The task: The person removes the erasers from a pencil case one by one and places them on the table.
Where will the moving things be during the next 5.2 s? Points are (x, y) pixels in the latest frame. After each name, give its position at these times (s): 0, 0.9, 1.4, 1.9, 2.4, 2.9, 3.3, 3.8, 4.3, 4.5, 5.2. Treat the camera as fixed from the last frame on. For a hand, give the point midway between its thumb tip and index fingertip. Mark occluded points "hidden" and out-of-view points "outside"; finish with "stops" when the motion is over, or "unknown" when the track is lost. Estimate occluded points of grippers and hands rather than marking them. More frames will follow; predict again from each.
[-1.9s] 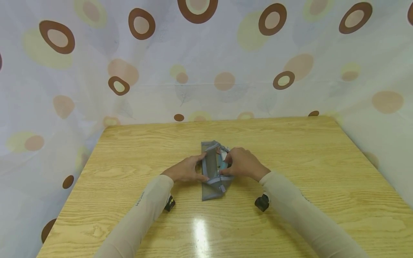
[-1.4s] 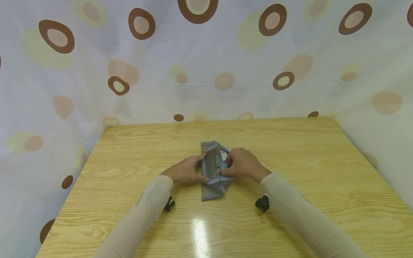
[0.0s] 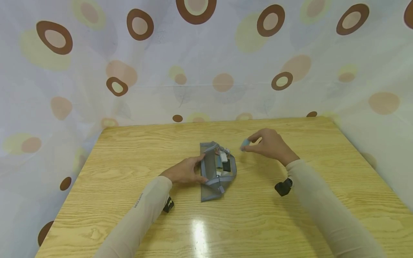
light blue eraser: (245, 144) (266, 140) (267, 144) stops
right hand: (247, 146) (267, 141) (267, 144) (267, 145) (267, 146) (266, 141) (255, 139) (242, 138) (233, 147) (230, 152) (228, 160)

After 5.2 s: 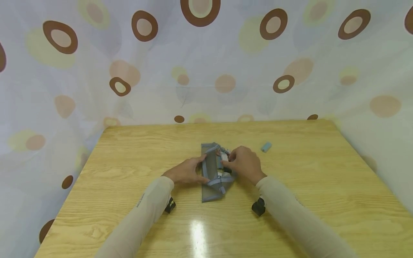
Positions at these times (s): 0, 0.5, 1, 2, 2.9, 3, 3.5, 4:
white eraser: (225, 157) (225, 157) (225, 157) (223, 155) (259, 136) (263, 136) (278, 142) (281, 149)
right hand: (229, 161) (229, 162) (229, 162) (233, 158) (266, 141) (270, 141) (284, 146) (287, 153)

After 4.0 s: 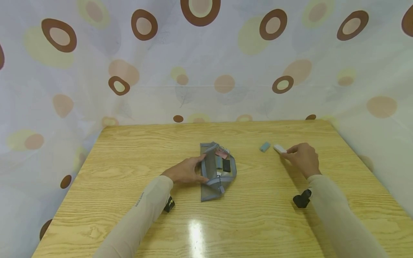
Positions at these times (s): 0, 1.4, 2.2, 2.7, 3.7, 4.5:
right hand: (286, 153) (285, 158) (284, 157) (284, 157) (280, 151) (250, 149)

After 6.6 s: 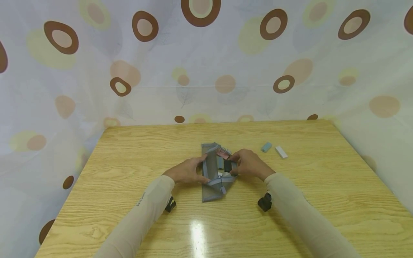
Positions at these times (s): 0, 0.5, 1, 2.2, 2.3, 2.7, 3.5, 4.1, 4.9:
black eraser: (228, 166) (228, 166) (229, 165) (243, 154) (245, 152) (253, 150) (264, 155) (264, 157) (264, 158)
right hand: (234, 166) (233, 166) (234, 165) (247, 154) (249, 153) (257, 151) (268, 156) (268, 158) (269, 160)

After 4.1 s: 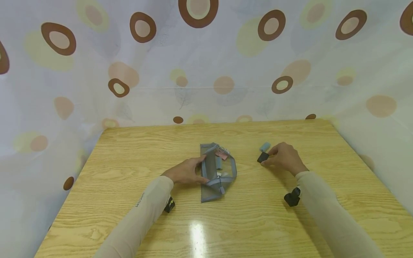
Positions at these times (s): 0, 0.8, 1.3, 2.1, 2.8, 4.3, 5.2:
right hand: (266, 158) (267, 160) (267, 160) (266, 161) (263, 156) (224, 162) (224, 164)

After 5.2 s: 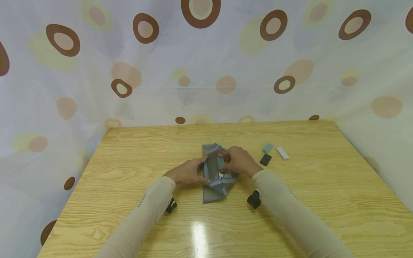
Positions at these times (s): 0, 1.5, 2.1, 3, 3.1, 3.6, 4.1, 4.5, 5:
gray-blue eraser: (221, 163) (242, 154) (264, 154) (272, 159) stops
right hand: (226, 164) (246, 155) (268, 154) (275, 158) (276, 158) (278, 160) stops

